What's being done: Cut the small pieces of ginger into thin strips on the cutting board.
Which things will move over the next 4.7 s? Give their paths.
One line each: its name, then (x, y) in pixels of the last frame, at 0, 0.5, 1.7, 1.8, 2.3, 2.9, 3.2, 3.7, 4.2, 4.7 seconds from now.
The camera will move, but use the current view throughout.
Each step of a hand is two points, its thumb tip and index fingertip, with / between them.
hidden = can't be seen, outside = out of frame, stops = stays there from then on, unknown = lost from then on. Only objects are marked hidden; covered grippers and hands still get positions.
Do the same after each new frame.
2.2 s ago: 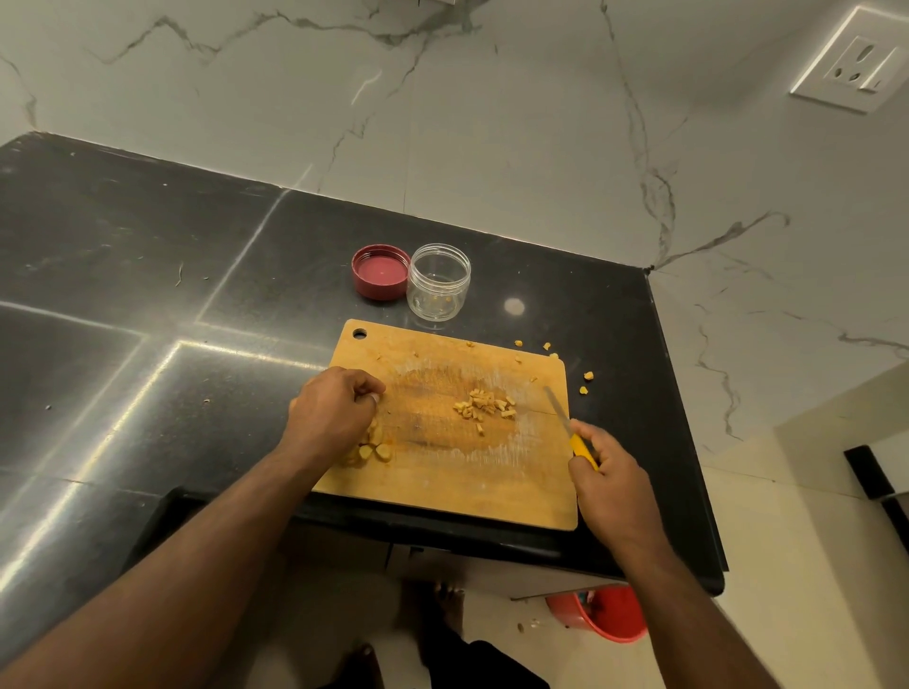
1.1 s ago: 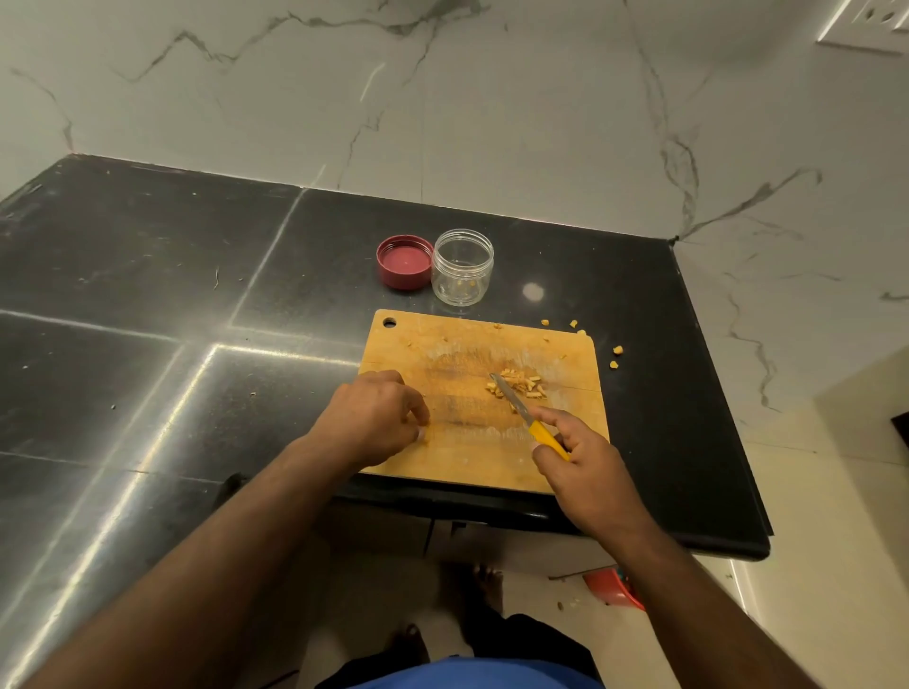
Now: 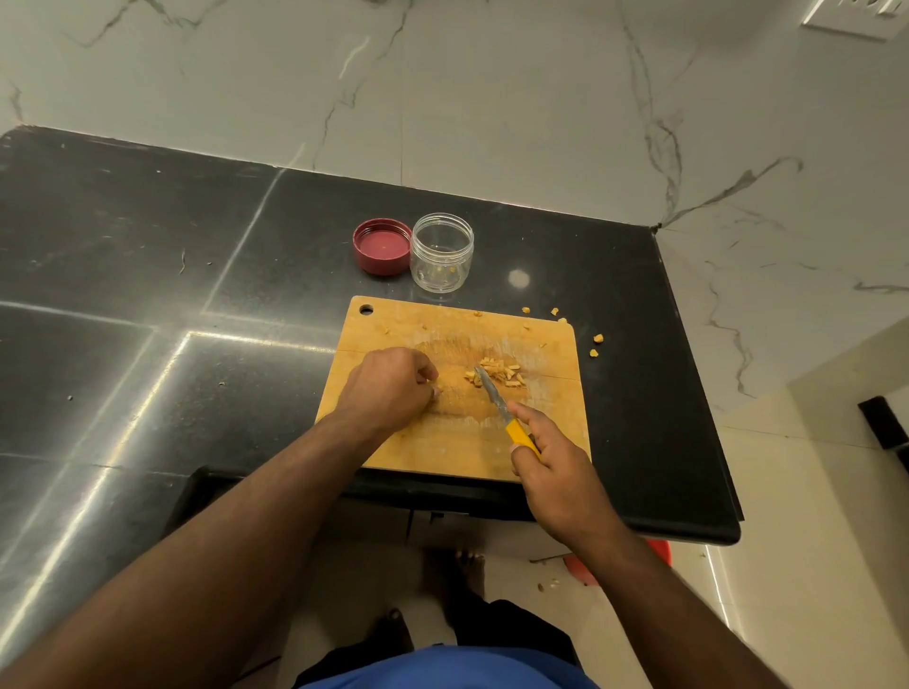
yellow-handled knife: (508, 419) (479, 414) (464, 414) (477, 412) (457, 409) (470, 422) (470, 415) (453, 406) (468, 411) (452, 407)
right hand: (517, 441)/(507, 395) (488, 443)/(478, 396) (479, 459)/(467, 408) (488, 455)/(479, 403) (469, 446)/(460, 398) (486, 465)/(475, 413) (479, 451)/(469, 400) (467, 444)/(454, 395) (480, 451)/(469, 399) (468, 445)/(454, 397)

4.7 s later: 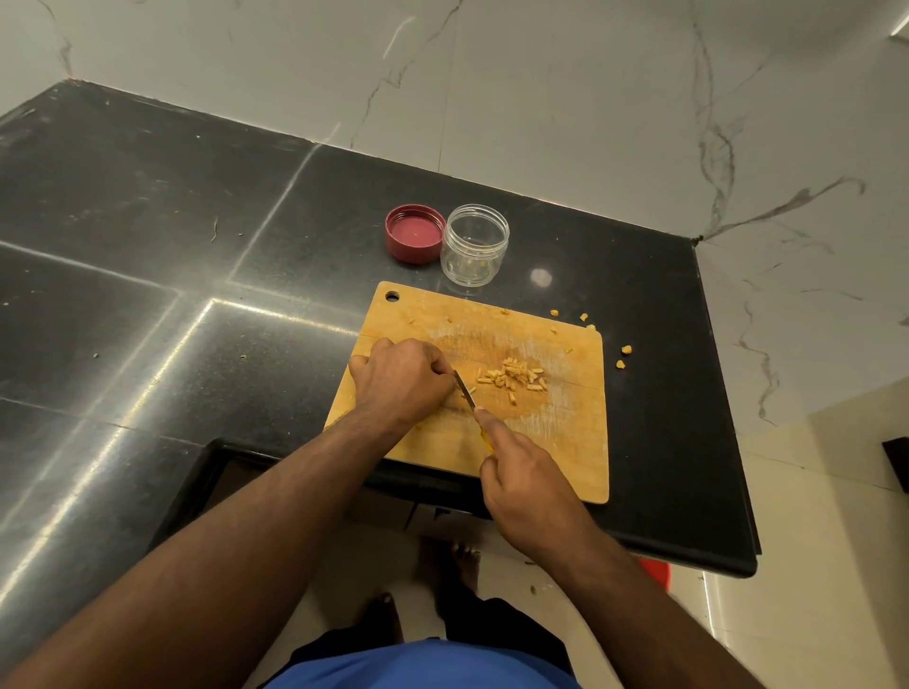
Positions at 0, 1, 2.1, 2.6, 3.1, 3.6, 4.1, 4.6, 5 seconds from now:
yellow-handled knife: (473, 406) (513, 414) (510, 419) (534, 416) (538, 423) (521, 415) (489, 404) (482, 401) (495, 406)
ginger slice: hidden hidden (416, 389) (459, 377) stops
left hand: (451, 366)/(447, 374) (393, 348)/(411, 342) (423, 373)/(427, 369) (448, 363)/(448, 343) (471, 374)/(460, 353) (462, 374)/(458, 356) (460, 369)/(458, 362) (458, 363)/(457, 360) (458, 367)/(455, 356)
right hand: (485, 447)/(475, 396) (518, 459)/(517, 407) (518, 449)/(511, 397) (545, 445)/(532, 395) (549, 453)/(538, 403) (531, 447)/(523, 397) (500, 440)/(492, 391) (491, 443)/(486, 393) (503, 447)/(498, 394)

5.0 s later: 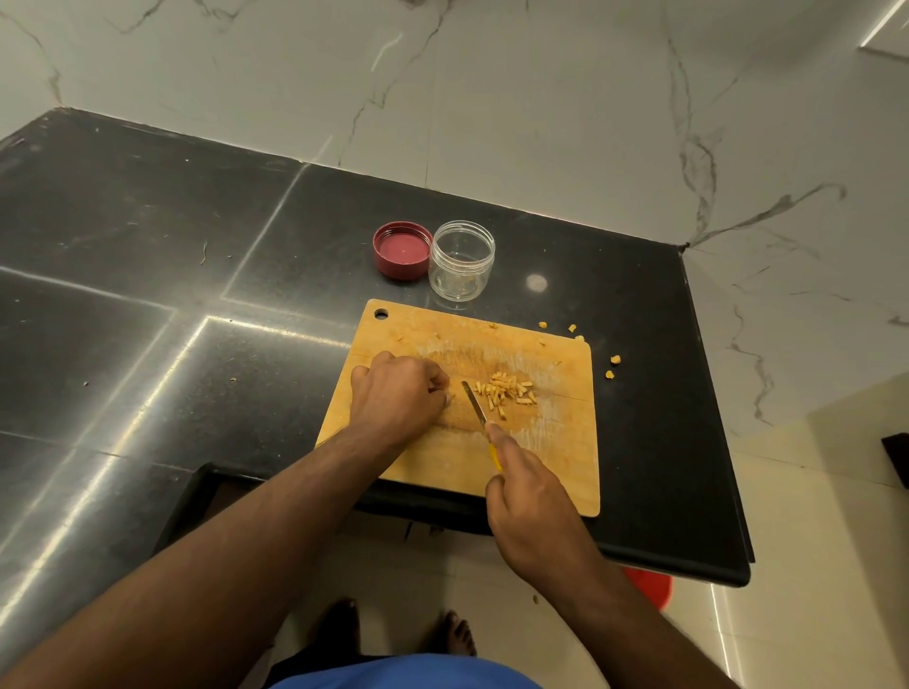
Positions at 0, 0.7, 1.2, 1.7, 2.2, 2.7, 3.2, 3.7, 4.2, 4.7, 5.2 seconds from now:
yellow-handled knife: (483, 423) (470, 421) (470, 419) (470, 428) (468, 418) (468, 431) (471, 421) (460, 418) stops
right hand: (491, 465)/(485, 411) (482, 467)/(474, 414) (481, 460)/(473, 407) (481, 473)/(474, 419) (477, 458)/(469, 405) (478, 478)/(472, 421) (478, 461)/(471, 406) (471, 464)/(463, 410) stops

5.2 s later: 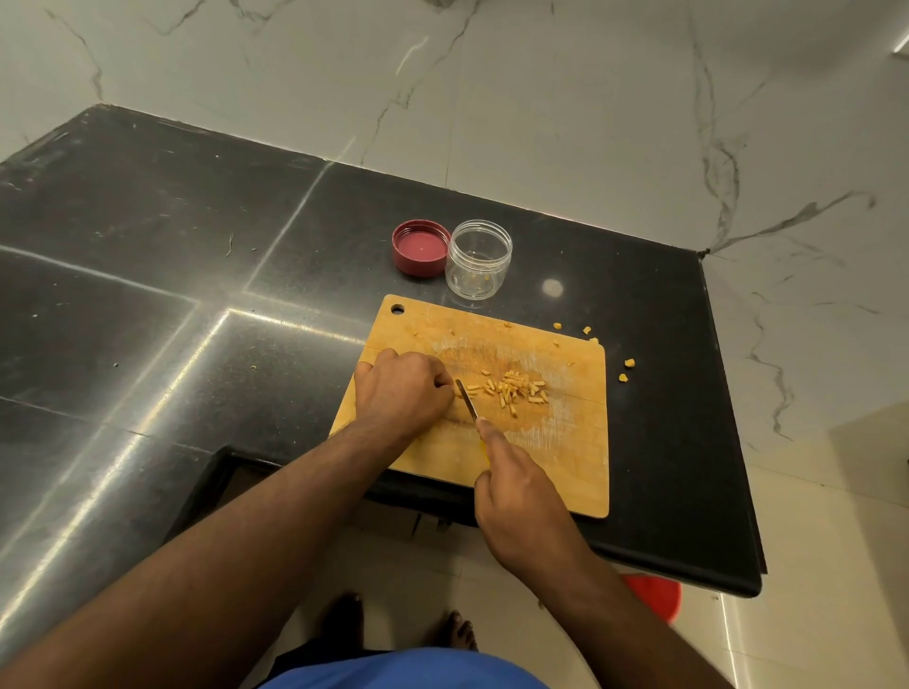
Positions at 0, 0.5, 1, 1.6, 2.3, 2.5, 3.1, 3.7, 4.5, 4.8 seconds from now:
yellow-handled knife: (474, 416) (468, 419) (470, 419) (479, 441) (490, 429) (500, 429) (499, 435) (496, 435) (502, 438) (507, 437)
ginger slice: hidden hidden hidden hidden hidden hidden hidden (400, 372) (436, 381) (446, 375)
left hand: (449, 374)/(446, 378) (449, 372)/(445, 378) (448, 373)/(444, 378) (447, 372)/(444, 377) (404, 365)/(410, 356) (403, 363)/(410, 356) (385, 365)/(404, 361) (392, 357)/(408, 360) (441, 370)/(444, 360) (443, 368)/(452, 358)
right hand: (482, 461)/(477, 407) (474, 469)/(471, 415) (477, 463)/(473, 410) (486, 483)/(483, 429) (498, 471)/(497, 418) (500, 470)/(501, 416) (507, 471)/(502, 419) (503, 473)/(499, 420) (509, 473)/(505, 420) (512, 473)/(509, 419)

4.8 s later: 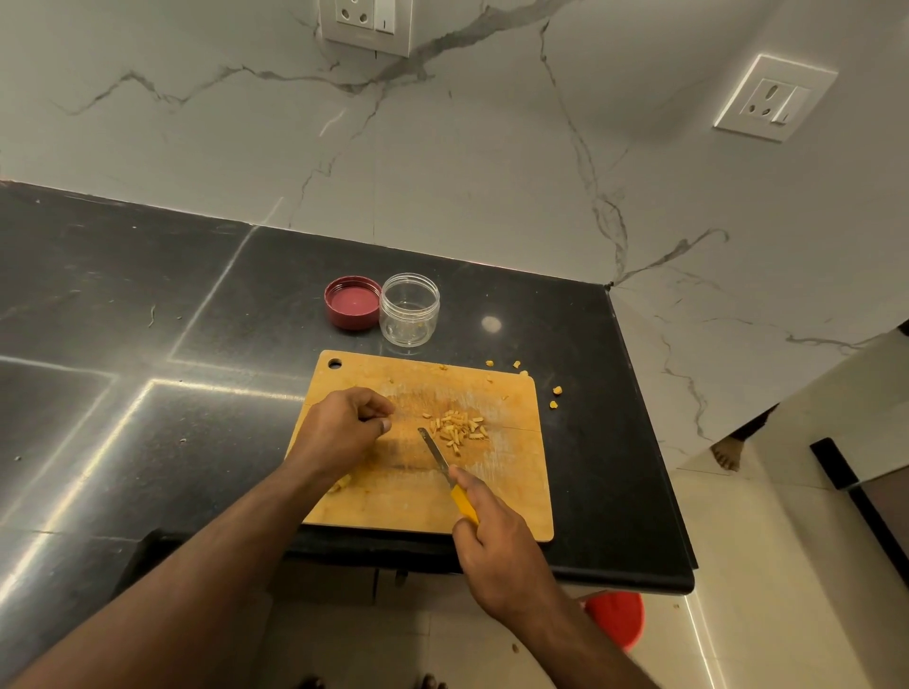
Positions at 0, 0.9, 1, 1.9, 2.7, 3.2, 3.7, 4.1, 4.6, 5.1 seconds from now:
yellow-handled knife: (449, 476) (430, 471) (417, 468) (402, 478) (453, 477) (443, 478) (458, 468) (445, 469) (443, 475) (461, 471)
ginger slice: (386, 423) (384, 437) (386, 435) (384, 436) (420, 436) hidden hidden hidden hidden hidden
ginger slice: hidden hidden hidden hidden hidden hidden hidden (353, 427) (372, 455) (401, 434)
left hand: (383, 417)/(391, 405) (381, 428)/(382, 421) (381, 429)/(382, 426) (383, 426)/(382, 428) (401, 426)/(413, 427) (374, 424)/(391, 429) (355, 426)/(364, 426) (353, 430)/(359, 424) (372, 452)/(375, 447) (400, 426)/(401, 420)
right hand: (457, 511)/(450, 458) (436, 505)/(430, 454) (424, 501)/(420, 451) (409, 509)/(405, 462) (455, 510)/(450, 459) (460, 511)/(448, 461) (466, 505)/(459, 455) (455, 507)/(446, 455) (453, 510)/(445, 459) (469, 504)/(464, 454)

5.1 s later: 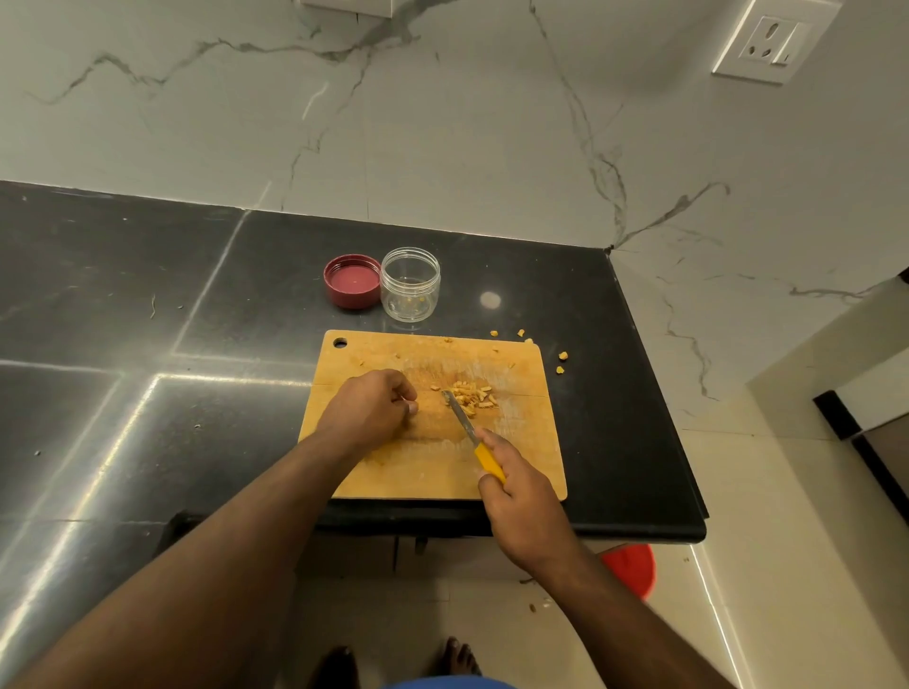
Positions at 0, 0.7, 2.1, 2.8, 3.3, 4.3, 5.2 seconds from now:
yellow-handled knife: (474, 438) (436, 433) (435, 433) (434, 448) (421, 428) stops
left hand: (411, 399)/(411, 393) (406, 404)/(406, 402) (402, 404)/(404, 403) (402, 405)/(403, 408) (401, 404)/(403, 407) (400, 405)/(400, 411) (396, 407)/(398, 413)
right hand: (484, 468)/(477, 421) (447, 469)/(439, 419) (443, 477)/(438, 425) (447, 492)/(439, 438) (430, 473)/(423, 419) stops

